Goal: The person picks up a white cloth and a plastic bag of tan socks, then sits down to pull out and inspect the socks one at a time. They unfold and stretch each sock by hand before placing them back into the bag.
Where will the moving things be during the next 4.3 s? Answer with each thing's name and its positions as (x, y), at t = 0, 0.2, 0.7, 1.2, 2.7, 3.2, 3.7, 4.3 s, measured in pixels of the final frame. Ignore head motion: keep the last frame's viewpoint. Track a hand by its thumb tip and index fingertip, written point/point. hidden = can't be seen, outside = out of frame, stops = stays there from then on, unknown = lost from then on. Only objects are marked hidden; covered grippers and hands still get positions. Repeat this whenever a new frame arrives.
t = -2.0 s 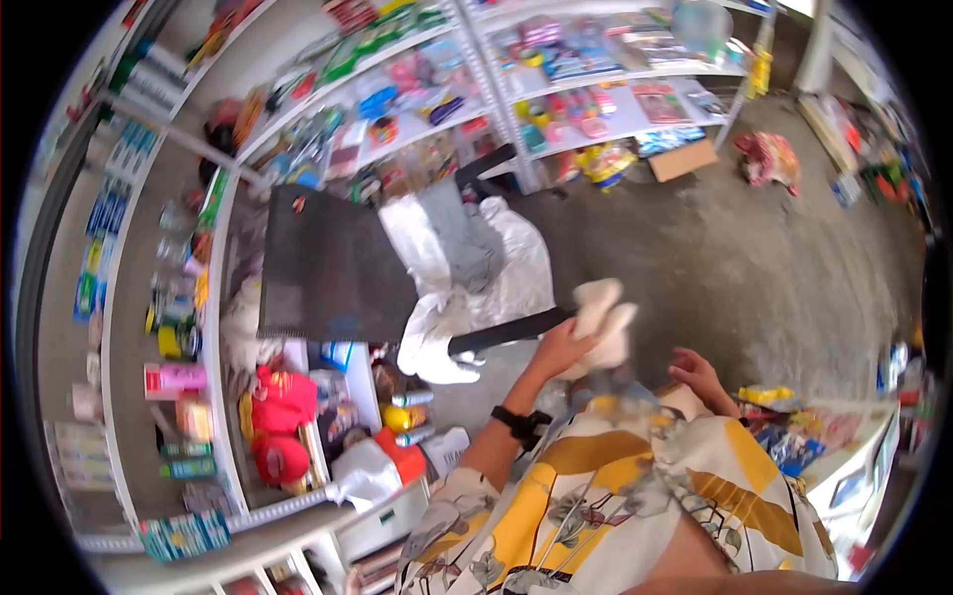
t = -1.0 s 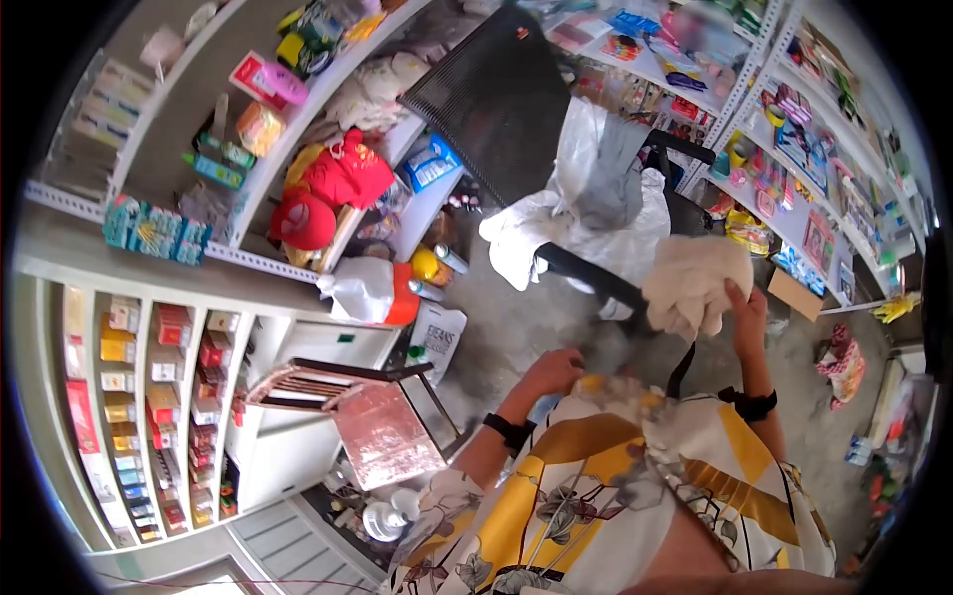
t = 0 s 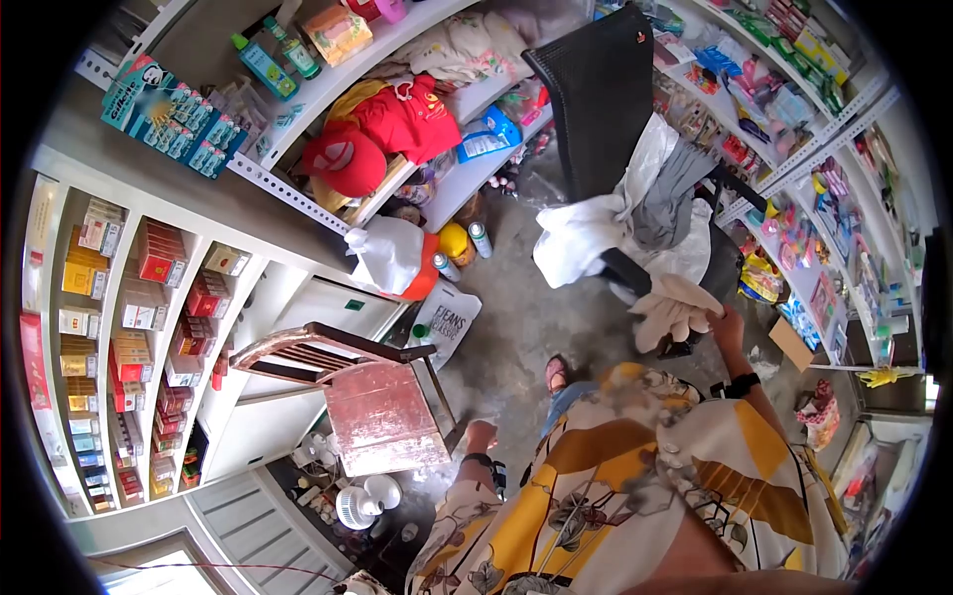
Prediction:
cream cloth: (675, 309) (682, 309) (707, 281) (639, 113) (516, 117) stops
yellow paper envelope: hidden hidden hidden hidden (352, 145) (346, 171) (385, 114) (385, 114)
left hand: (494, 431)/(492, 437) (499, 408)/(496, 416) (476, 366)/(478, 368) (362, 208)/(354, 212) (356, 127)/(339, 133) (335, 161)/(323, 168) (338, 131)/(334, 135) (317, 149)/(314, 153)
right hand: (708, 312)/(715, 317) (732, 292)/(739, 293) (800, 233)/(803, 221) (685, 33)/(683, 12) (523, 29)/(527, 30) stops

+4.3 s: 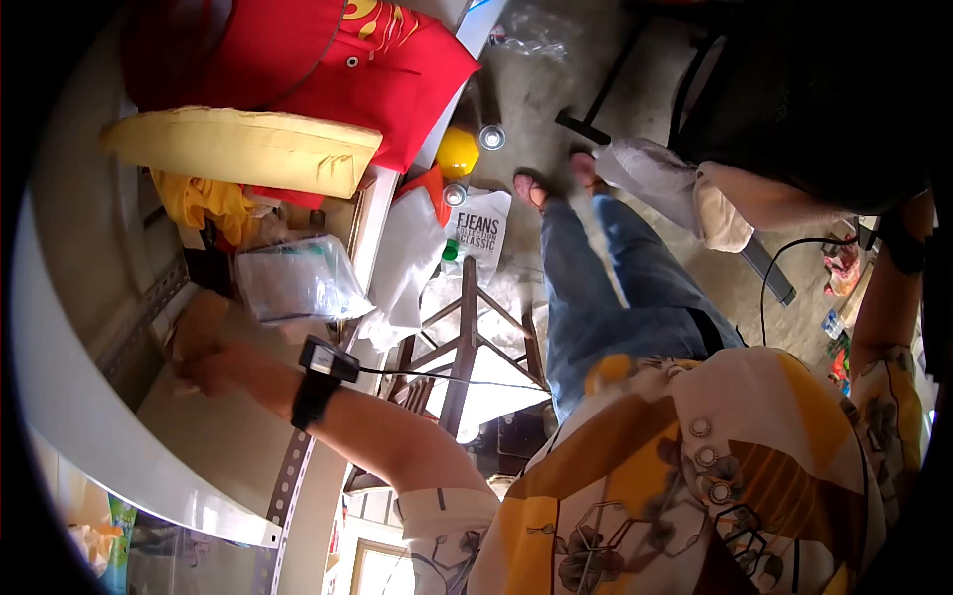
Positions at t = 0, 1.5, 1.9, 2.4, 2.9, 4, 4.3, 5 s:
cream cloth: (752, 201) (736, 592) (735, 571) (713, 510) (715, 514) (843, 471) (837, 426) (804, 443)
tan sock: (200, 324) outside (659, 592) (623, 542) (621, 530) (846, 485) (839, 417) (757, 376)
left hand: (219, 324)/(216, 312) (585, 594)/(566, 578) (617, 577)/(541, 573) (610, 542)/outside (629, 517)/(534, 553) (708, 512)/(739, 459) (605, 448)/(633, 403) (623, 309)/(649, 295)

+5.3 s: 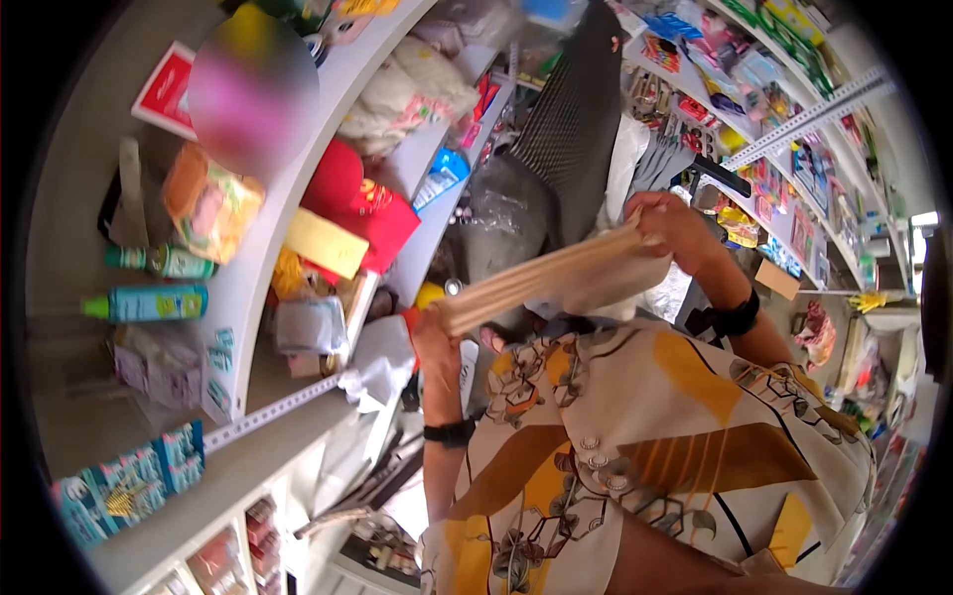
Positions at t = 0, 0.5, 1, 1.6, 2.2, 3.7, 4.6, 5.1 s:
cream cloth: (622, 284) (602, 302) (602, 314) (565, 319) (561, 325) (563, 342) (620, 414) (622, 498)
tan sock: (543, 278) (622, 262) (626, 265) (652, 332) hidden hidden (676, 431) (670, 501)
plastic bag of tan socks: hidden hidden hidden hidden hidden (459, 180) (541, 347) (617, 415)
left hand: (431, 305)/(440, 306) (476, 273)/(482, 274) (462, 212)/(464, 211) (465, 163)/(456, 156) (458, 139)/(454, 141) (458, 174)/(445, 164) (529, 374)/(525, 360) (602, 432)/(604, 421)
right hand: (642, 225)/(633, 220) (657, 228)/(644, 227) (670, 269)/(665, 265) (662, 333)/(660, 329) (647, 310)/(643, 309) (640, 325)/(637, 321) (691, 443)/(688, 439) (680, 522)/(679, 516)

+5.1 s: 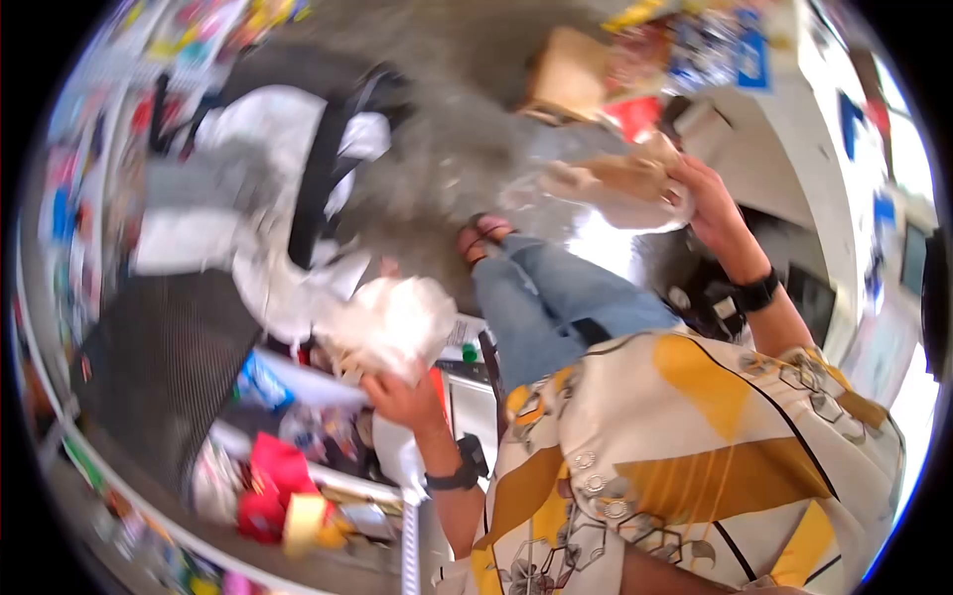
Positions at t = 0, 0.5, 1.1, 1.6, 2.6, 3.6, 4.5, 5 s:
cream cloth: (610, 205) (759, 294) (701, 478) (561, 480) hidden hidden hidden hidden
tan sock: (618, 174) (834, 320) (718, 517) (586, 557) hidden (660, 344) (669, 360) hidden
plastic bag of tan socks: (390, 327) (588, 163) (699, 205) (700, 228) (693, 212) (654, 331) (646, 360) (644, 361)
large white cloth: hidden hidden hidden hidden (688, 219) (658, 323) (655, 353) (646, 359)
left hand: (415, 356)/(389, 366) (540, 200)/(523, 186) (667, 202)/(680, 185) (665, 226)/(681, 214) (679, 244)/(687, 244) (615, 343)/(622, 344) (629, 368)/(634, 367) (641, 358)/(644, 358)
right hand: (672, 165)/(661, 159) (851, 363)/(850, 356) (717, 565)/(717, 564) (594, 565)/(592, 566) (685, 194)/(680, 195) (669, 335)/(664, 329) (659, 356)/(658, 350) (660, 365)/(658, 360)

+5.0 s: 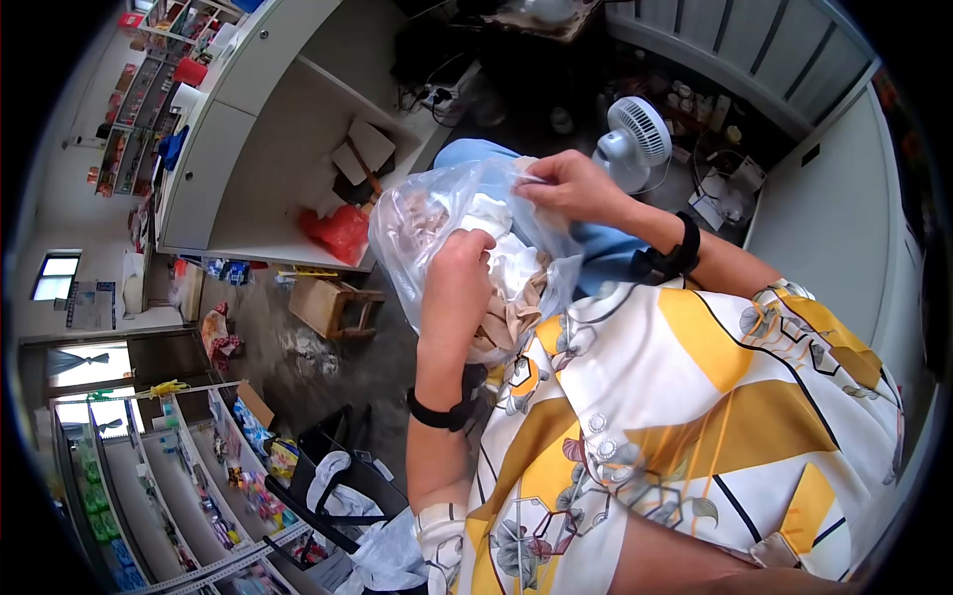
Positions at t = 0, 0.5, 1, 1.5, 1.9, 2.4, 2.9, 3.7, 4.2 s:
plastic bag of tan socks: (474, 260) (484, 252) (475, 252) (465, 259) (468, 245) (492, 257) (472, 258) (442, 165) (442, 165)
large white cloth: (497, 238) (498, 226) (463, 226) (487, 235) (479, 228) (448, 225) (527, 159) (455, 245) (470, 257)
left hand: (484, 259)/(493, 247) (479, 239)/(469, 210) (462, 240)/(443, 221) (483, 255)/(468, 216) (472, 252)/(457, 220) (409, 224)/(393, 205) (421, 240)/(420, 219) (402, 243)/(428, 211) (431, 241)/(435, 212)
right hand: (520, 192)/(520, 192) (524, 183)/(522, 182) (519, 176)/(513, 175) (503, 175)/(498, 174) (502, 150)/(499, 150) (483, 158)/(500, 156) (530, 148)/(522, 142) (481, 215)/(451, 181) (491, 276)/(480, 241)

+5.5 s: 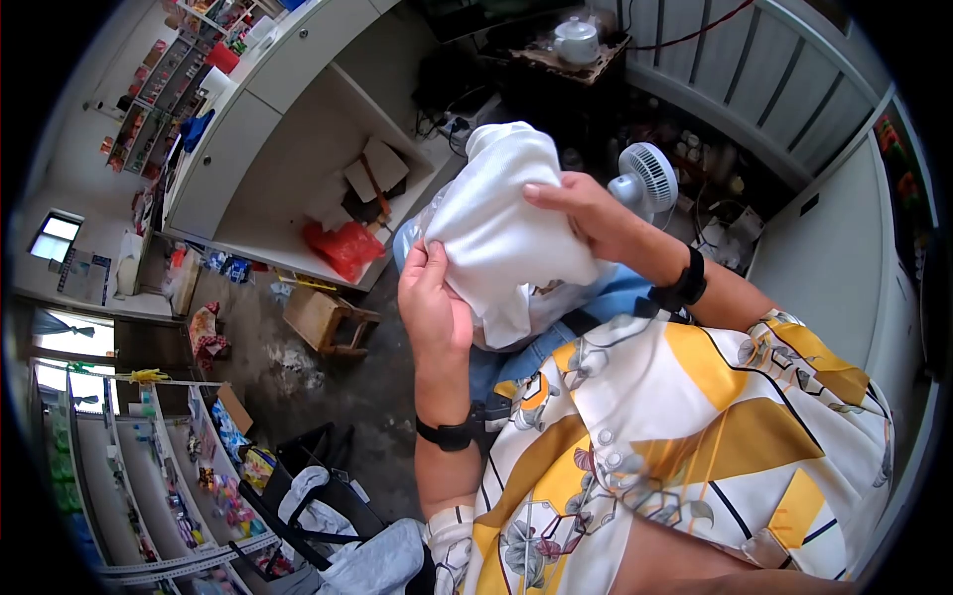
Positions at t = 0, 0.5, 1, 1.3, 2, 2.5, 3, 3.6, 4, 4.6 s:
tan sock: hidden hidden hidden hidden (566, 241) (562, 225) (558, 207) (534, 259) (542, 252) (554, 241)
large white cloth: (503, 220) (491, 229) (540, 205) (539, 187) (331, 301) (383, 303) (347, 310) (312, 313) (303, 361) (353, 338)
frayed white cloth piece: hidden hidden hidden hidden (472, 239) (475, 254) (477, 166) (375, 323) (352, 365) (410, 347)
small white cloth piece: hidden hidden hidden hidden hidden hidden (507, 258) (507, 258) (506, 254) (469, 198)
left hand: (427, 238)/(441, 225) (392, 241)/(405, 229) (582, 262)/(558, 198) (548, 278)/(528, 233) (314, 319)/(316, 288) (354, 304)/(367, 277) (337, 327)/(336, 304) (354, 307)/(295, 280) (314, 356)/(243, 353) (375, 348)/(333, 326)
right hand: (524, 193)/(511, 194) (522, 194)/(516, 195) (521, 171)/(491, 179) (537, 153)/(507, 158) (505, 222)/(496, 210) (503, 268)/(500, 254) (483, 154)/(471, 138) (475, 189)/(462, 172) (518, 275)/(509, 250) (486, 157)/(475, 157)

